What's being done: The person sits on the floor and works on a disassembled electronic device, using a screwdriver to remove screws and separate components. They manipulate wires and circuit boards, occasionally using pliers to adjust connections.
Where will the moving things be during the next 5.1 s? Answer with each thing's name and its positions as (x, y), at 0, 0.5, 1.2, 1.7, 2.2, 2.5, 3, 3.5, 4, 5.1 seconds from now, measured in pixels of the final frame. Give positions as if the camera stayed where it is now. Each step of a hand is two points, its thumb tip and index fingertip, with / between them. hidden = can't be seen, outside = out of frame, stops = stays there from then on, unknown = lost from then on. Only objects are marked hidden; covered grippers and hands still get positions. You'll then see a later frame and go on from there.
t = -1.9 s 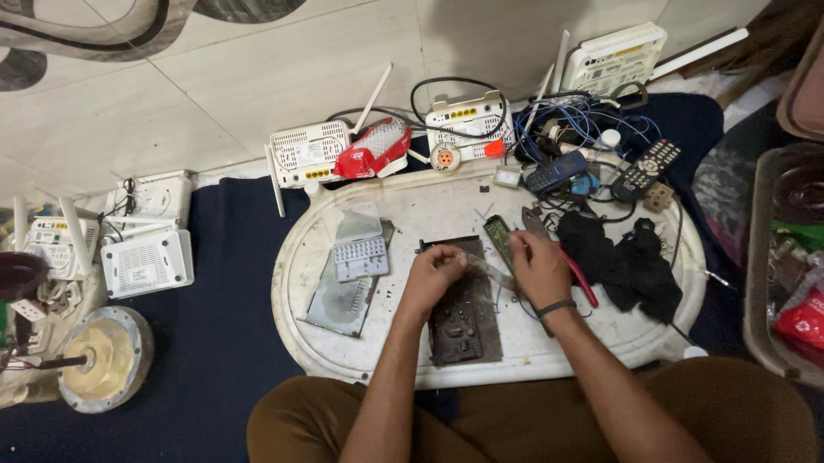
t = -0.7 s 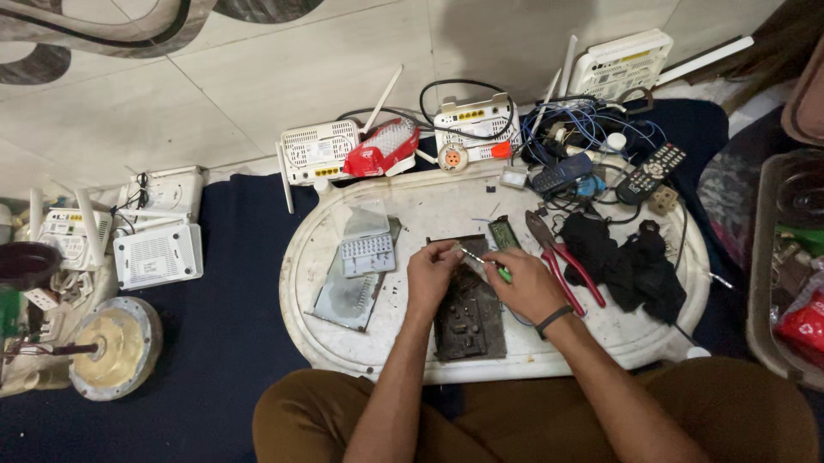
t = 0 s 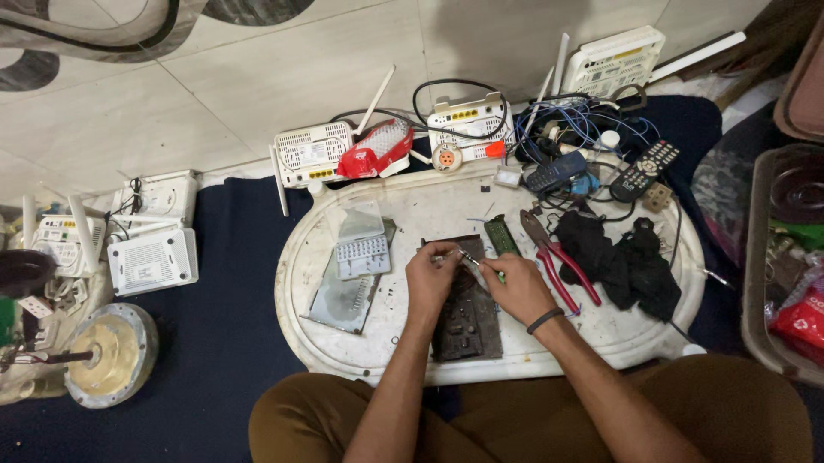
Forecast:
green-handled screwdriver: (491, 270) (492, 268) (486, 271) (517, 260) (556, 278) stops
grey ribbon cable: (475, 273) (478, 273) (472, 273) (473, 274) (431, 280) hidden hidden hidden (471, 313) (465, 323)
left hand: (459, 252)/(453, 246) (459, 253)/(457, 251) (455, 251)/(453, 247) (437, 247)/(438, 247) (392, 272)/(391, 268) (395, 270)/(394, 265) (396, 266)/(383, 263) (394, 269)/(383, 264) (430, 242)/(440, 241) (468, 251)/(469, 252)
right hand: (481, 268)/(483, 263) (485, 268)/(487, 263) (479, 269)/(481, 263) (513, 263)/(518, 251) (402, 249)/(400, 241) (392, 253)/(392, 245) (383, 253)/(382, 248) (381, 243)/(384, 239) (460, 241)/(463, 237) (507, 247)/(510, 240)

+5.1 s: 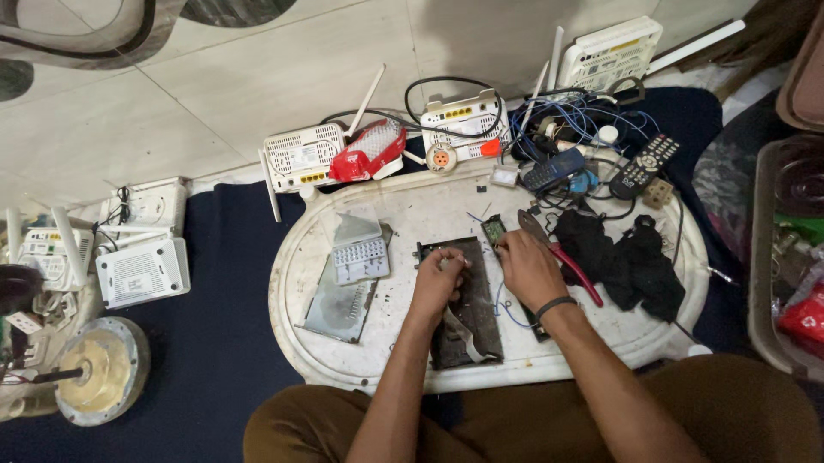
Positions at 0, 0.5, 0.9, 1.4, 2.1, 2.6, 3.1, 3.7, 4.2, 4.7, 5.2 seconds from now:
black precision screwdriver: hidden hidden hidden hidden (504, 255) (478, 269) (478, 268) (486, 271) (494, 262) (486, 268) (485, 266)
grey ribbon cable: (461, 331) (460, 330) (459, 333) (458, 332) (459, 332) (459, 334) (458, 333) (459, 335) (466, 319) (480, 313) (486, 306)
left hand: (462, 257)/(463, 257) (461, 257)/(461, 258) (463, 263)/(462, 261) (464, 264)/(464, 262) (460, 263)/(461, 261) (460, 261)/(461, 260) (462, 261)/(462, 262) (464, 261)/(464, 261) (456, 261)/(440, 239) (464, 261)/(463, 261) (462, 259)/(463, 249)
right hand: (502, 251)/(505, 244) (498, 259)/(504, 256) (490, 268)/(495, 270) (491, 271)/(495, 267) (504, 259)/(499, 243) (479, 274)/(481, 264) (481, 275)/(483, 264) (479, 275)/(479, 264) (483, 264)/(485, 250) (479, 269)/(474, 256) (481, 269)/(477, 257)

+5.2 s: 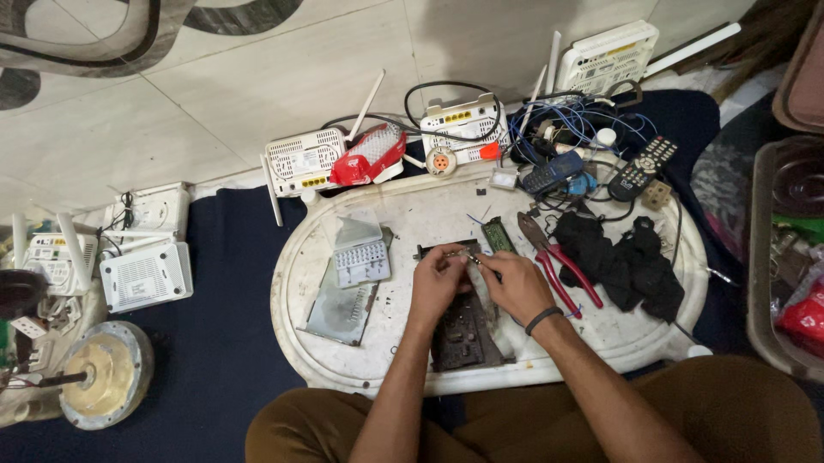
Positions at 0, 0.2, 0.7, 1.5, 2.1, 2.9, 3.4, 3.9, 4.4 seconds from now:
black precision screwdriver: (485, 266) (481, 265) (480, 266) (477, 264) (481, 254) (494, 252) (495, 260) (500, 254) (498, 252)
grey ribbon cable: (487, 306) (483, 308) (481, 307) (480, 311) (475, 304) (470, 303) (464, 306) (466, 313) (478, 307)
left hand: (463, 259)/(464, 250) (462, 258)/(463, 249) (461, 255)/(461, 248) (461, 260)/(463, 252) (464, 257)/(459, 243) (471, 259)/(467, 251) (477, 274)/(477, 275) (478, 271)/(479, 274) (472, 264)/(474, 275)

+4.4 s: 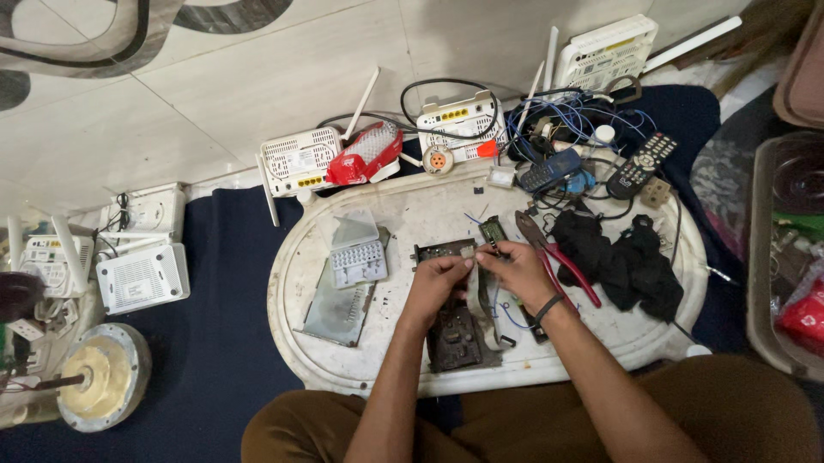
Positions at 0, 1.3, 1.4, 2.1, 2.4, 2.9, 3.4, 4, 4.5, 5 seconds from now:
black precision screwdriver: (497, 251) (480, 262) (480, 262) (474, 263) (470, 264) hidden hidden hidden (470, 264) (470, 265)
grey ribbon cable: (476, 306) (488, 312) (489, 312) (489, 318) (492, 326) (491, 326) (491, 328) (486, 323) (483, 319) (480, 317)
left hand: (470, 263)/(472, 274) (457, 253)/(456, 242) (457, 254)/(456, 241) (456, 255)/(460, 242) (457, 261)/(464, 246) (458, 267)/(464, 249) (459, 268)/(463, 247) (462, 268)/(463, 250) (458, 259)/(461, 246) (452, 255)/(459, 249)
right hand: (480, 258)/(478, 259) (474, 261)/(474, 254) (474, 263)/(474, 255) (472, 266)/(473, 261) (474, 267)/(475, 267) (474, 269)/(477, 272) stops

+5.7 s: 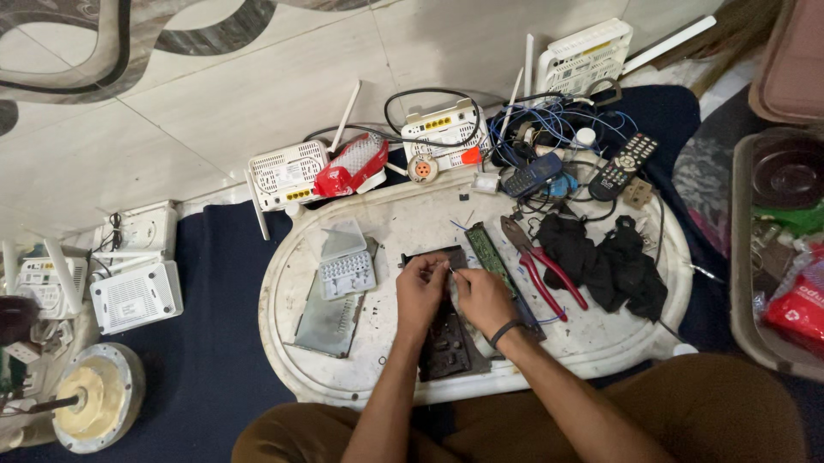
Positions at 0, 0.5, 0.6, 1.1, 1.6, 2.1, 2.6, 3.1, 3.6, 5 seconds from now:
grey ribbon cable: (469, 328) (476, 337) (475, 337) (481, 338) (470, 322) (469, 322) (470, 308) (470, 313) (475, 323) (478, 331)
right hand: (455, 274)/(458, 279) (458, 273)/(460, 280) (459, 273)/(460, 280) (459, 272)/(463, 282) (458, 269)/(462, 279) (459, 273)/(461, 277) (452, 269)/(462, 257) (460, 267)/(460, 257) (456, 270)/(455, 261) (460, 274)/(462, 275)

